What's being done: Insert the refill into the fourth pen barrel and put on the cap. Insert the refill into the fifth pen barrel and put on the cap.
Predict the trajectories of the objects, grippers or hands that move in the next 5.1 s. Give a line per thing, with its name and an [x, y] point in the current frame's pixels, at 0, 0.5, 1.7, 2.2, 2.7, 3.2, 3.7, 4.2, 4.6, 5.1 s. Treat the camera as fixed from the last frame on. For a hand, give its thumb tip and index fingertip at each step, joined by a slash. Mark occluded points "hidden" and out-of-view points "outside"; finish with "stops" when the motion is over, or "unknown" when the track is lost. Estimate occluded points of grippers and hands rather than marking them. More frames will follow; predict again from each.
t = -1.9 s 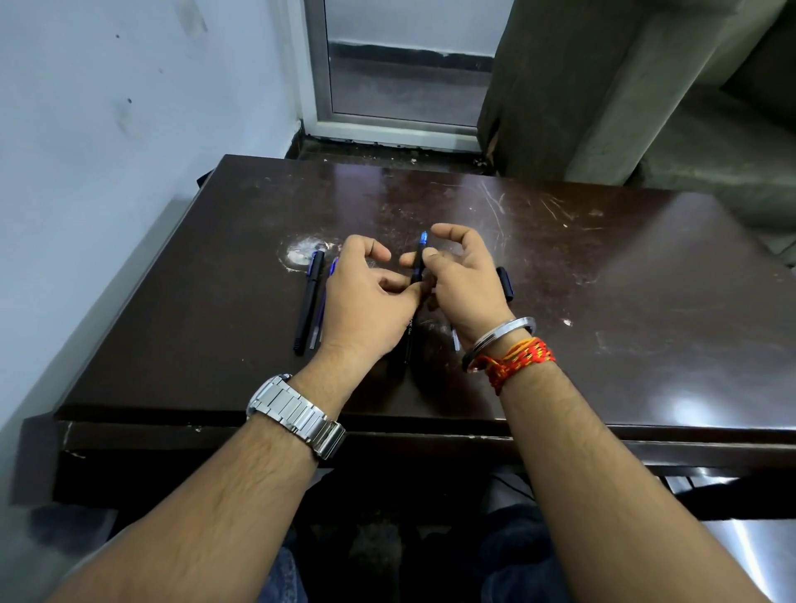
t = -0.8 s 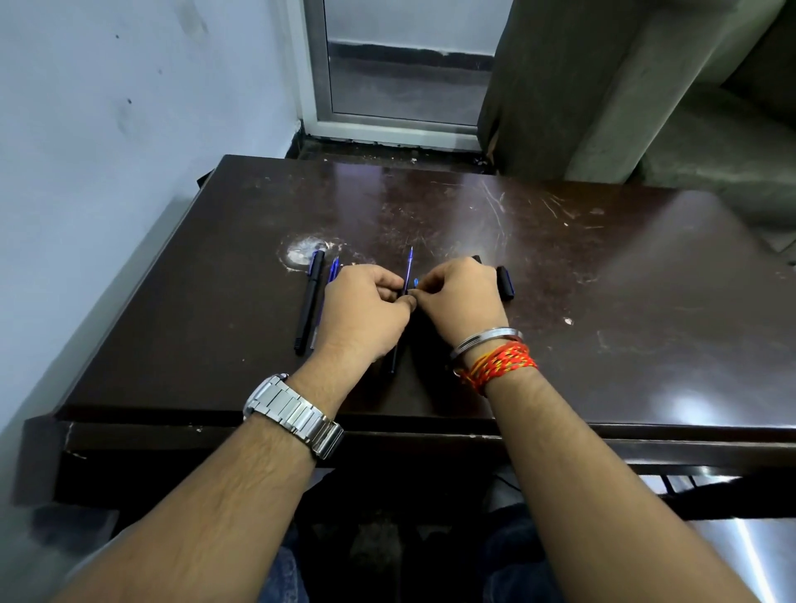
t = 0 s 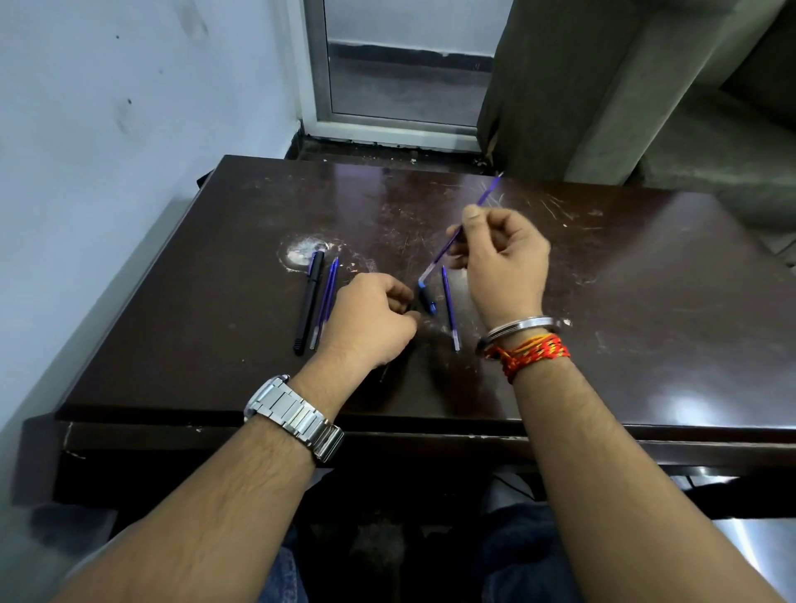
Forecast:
black pen barrel: [396, 342] [391, 349] hidden hidden [380, 289] [393, 293] [393, 288] [374, 277] [386, 278] [400, 285]
blue pen tip with black grip: [427, 298] [427, 298] [427, 298] [427, 298] [427, 298] [427, 298] [425, 292] [424, 285] [425, 255] [440, 215]
blue ink refill: [460, 229] [463, 300] hidden hidden hidden hidden hidden hidden hidden [452, 318]
blue ink refill: [327, 302] [327, 302] [338, 270] [356, 285] [406, 265] [440, 229] [407, 239] [379, 247] [394, 252] [418, 258]
left hand: [422, 313]/[418, 297] [413, 310]/[410, 298] [337, 299]/[326, 287] [351, 303]/[342, 307] [389, 286]/[389, 304] [422, 299]/[408, 291] [417, 290]/[411, 282] [398, 268]/[395, 255] [396, 286]/[412, 265] [407, 290]/[427, 286]
right hand: [470, 211]/[463, 226] [465, 281]/[456, 287] [429, 277]/[428, 284] [423, 276]/[421, 279] [393, 269]/[394, 293] [431, 220]/[421, 244] [393, 237]/[394, 270] [418, 287]/[426, 294] [427, 262]/[428, 257] [441, 228]/[441, 219]

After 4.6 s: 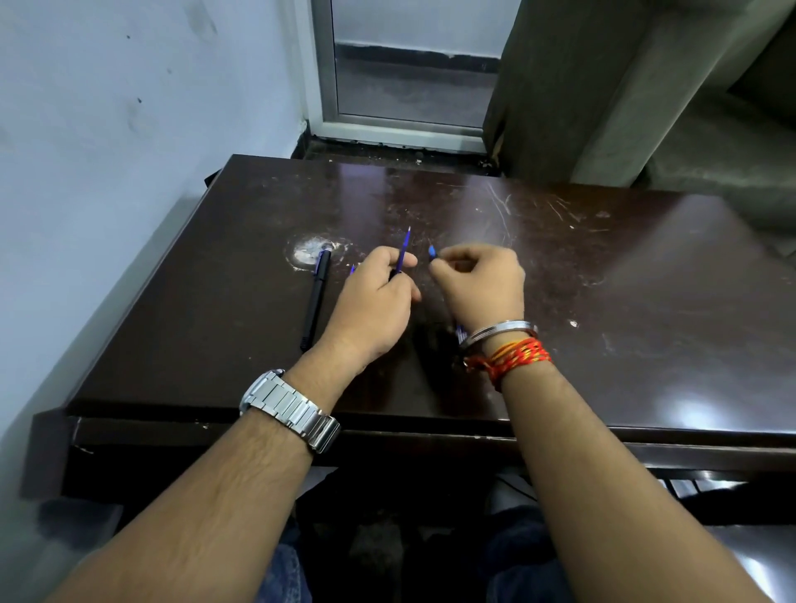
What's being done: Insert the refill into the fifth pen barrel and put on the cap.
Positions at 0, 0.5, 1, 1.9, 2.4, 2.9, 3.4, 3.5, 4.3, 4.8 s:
blue pen tip with black grip: [433, 255] [448, 215] [437, 217] [409, 239] [403, 243] [411, 238] [415, 239] stops
blue ink refill: [403, 251] [426, 257] [420, 258] hidden hidden hidden hidden hidden hidden hidden
left hand: [403, 286]/[419, 265] [415, 289]/[434, 286] [414, 287]/[432, 278] [409, 271]/[408, 246] [403, 272]/[402, 242] [404, 271]/[396, 234] [408, 275]/[399, 232] [408, 275]/[399, 232] [406, 280]/[403, 237] [411, 281]/[401, 237]
right hand: [434, 262]/[435, 257] [449, 228]/[448, 219] [434, 232]/[433, 223] [408, 254]/[392, 244] [403, 257]/[390, 252] [401, 254]/[435, 243] [399, 251]/[429, 240] [404, 252]/[424, 238] [398, 250]/[410, 241] [398, 253]/[404, 248]

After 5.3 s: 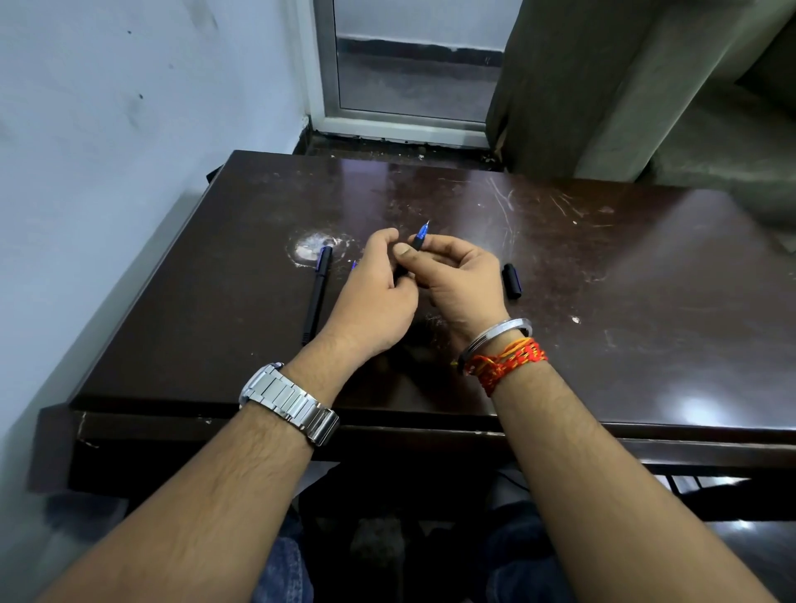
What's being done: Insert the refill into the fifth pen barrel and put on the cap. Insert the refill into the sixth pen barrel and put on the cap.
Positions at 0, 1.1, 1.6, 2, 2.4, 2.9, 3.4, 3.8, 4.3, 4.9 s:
black pen barrel: [400, 274] [396, 285] [401, 287] [410, 286] [406, 284] [406, 283] [296, 258] [303, 275] [312, 301] [318, 300]
blue pen tip with black grip: [419, 239] [412, 256] [418, 257] [429, 259] hidden hidden hidden hidden hidden hidden
black pen cap: [511, 281] [508, 271] [498, 237] [455, 228] [423, 249] [415, 254] [309, 237] [312, 260] [318, 263] [324, 263]
left hand: [407, 277]/[398, 232] [411, 274]/[417, 265] [418, 275]/[422, 268] [428, 277]/[434, 277] [422, 274]/[414, 252] [422, 271]/[406, 260] [300, 259]/[310, 263] [308, 272]/[304, 276] [327, 280]/[318, 285] [339, 285]/[323, 272]
right hand: [401, 254]/[405, 246] [512, 274]/[506, 270] [494, 248]/[495, 228] [452, 236]/[460, 204] [433, 235]/[422, 222] [415, 237]/[413, 221] [416, 238]/[427, 230] [411, 247]/[420, 240] [399, 266]/[404, 259] [388, 281]/[392, 280]

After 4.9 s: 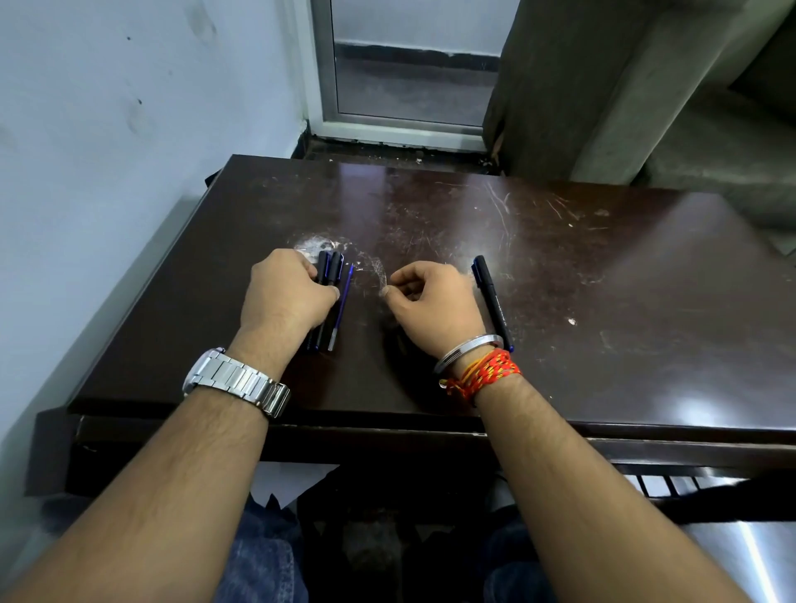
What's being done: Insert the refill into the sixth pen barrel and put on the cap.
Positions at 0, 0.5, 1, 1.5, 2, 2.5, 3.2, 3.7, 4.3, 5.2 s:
black pen barrel: [495, 307] [492, 300] [490, 293] [491, 294] [367, 264] [395, 271] [403, 280] [362, 273] [398, 273] [403, 271]
black pen cap: [483, 272] [481, 272] [480, 271] [484, 272] [368, 233] [407, 239] [417, 239] [408, 297] hidden hidden
blue pen tip with black grip: hidden hidden hidden hidden hidden hidden hidden [368, 250] [406, 250] [418, 237]
left hand: [337, 288]/[321, 275] [366, 267]/[350, 264] [371, 287]/[367, 299] [376, 281]/[372, 291] [384, 248]/[398, 272] [409, 253]/[425, 270] [428, 260]/[425, 281] [379, 253]/[380, 282] [417, 266]/[407, 264] [419, 272]/[407, 274]
right hand: [386, 283]/[390, 283] [475, 273]/[470, 276] [487, 289]/[489, 282] [491, 291]/[497, 288] [394, 274]/[393, 282] [410, 239]/[399, 251] [418, 234]/[413, 245] [400, 289]/[411, 303] [417, 251]/[411, 269] [409, 240]/[411, 249]

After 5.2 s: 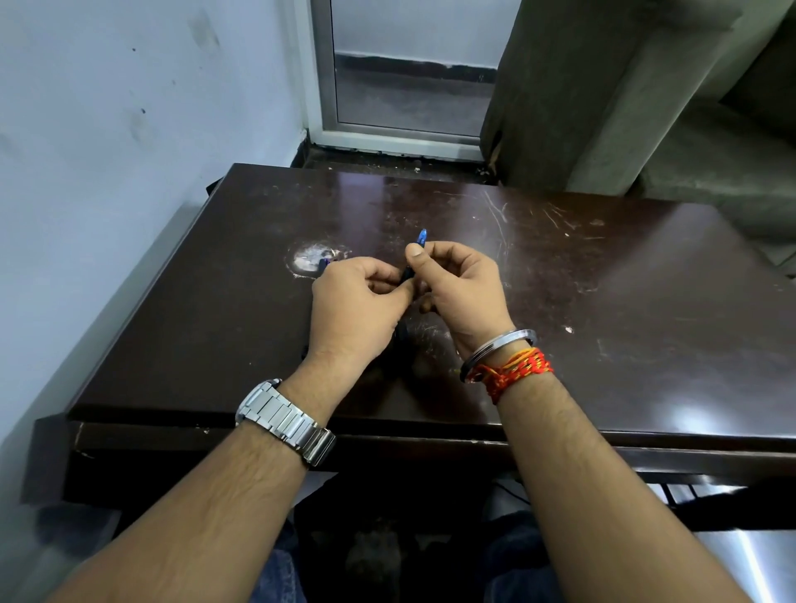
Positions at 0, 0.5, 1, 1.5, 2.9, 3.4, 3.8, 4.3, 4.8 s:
black pen barrel: [404, 280] [408, 282] [413, 287] [413, 320] [401, 299] [403, 289] [404, 283] [407, 275] [410, 274]
left hand: [419, 281]/[407, 282] [417, 284]/[422, 297] [424, 290]/[414, 290] [430, 287]/[424, 294] [411, 267]/[424, 295] [404, 259]/[417, 291] stops
right hand: [409, 249]/[411, 258] [410, 253]/[407, 264] [412, 245]/[417, 263] [420, 242]/[419, 265] [424, 231]/[429, 271] [410, 245]/[432, 247] [415, 249]/[431, 241] [427, 251]/[438, 235] [422, 237]/[436, 236]

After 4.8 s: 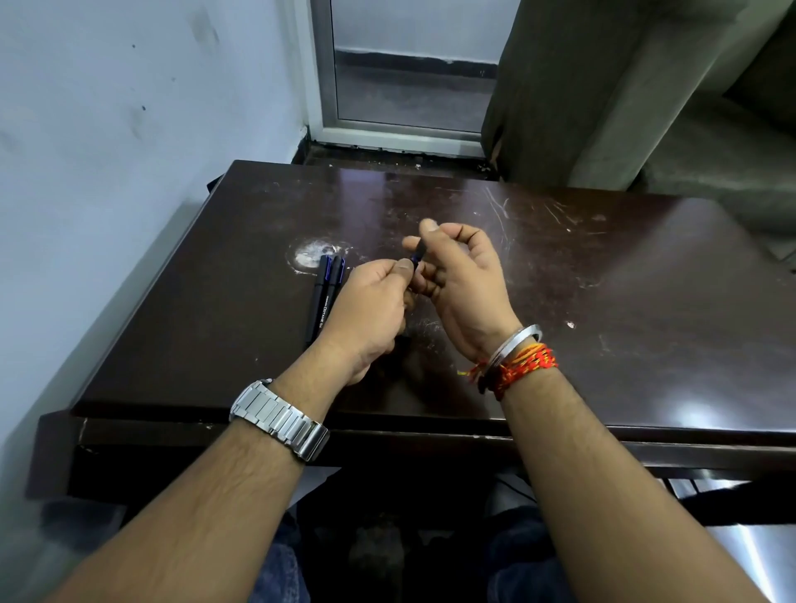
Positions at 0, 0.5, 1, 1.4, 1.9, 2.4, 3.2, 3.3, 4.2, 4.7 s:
black pen barrel: [412, 269] [412, 272] [409, 270] [411, 273] [405, 270] [389, 272] [368, 273] stops
blue pen tip with black grip: [422, 247] [428, 243] [429, 242] [462, 223] [429, 278] [436, 272] hidden hidden hidden hidden
thin dark translucent refill: hidden hidden hidden [428, 250] [419, 246] [421, 250] [486, 304] [481, 306] [468, 321] [464, 310]
left hand: [406, 258]/[424, 286] [405, 261]/[423, 293] [405, 260]/[422, 290] [404, 263]/[429, 270] [397, 262]/[423, 264] [406, 262]/[426, 262] [375, 269]/[395, 286] stops
right hand: [423, 232]/[438, 230] [418, 241]/[429, 225] [425, 241]/[433, 221] [462, 226]/[471, 207] [428, 255]/[412, 258] [428, 241]/[423, 244] [476, 259]/[469, 274] [471, 266]/[466, 281] [475, 291]/[465, 293] [471, 276]/[460, 270]

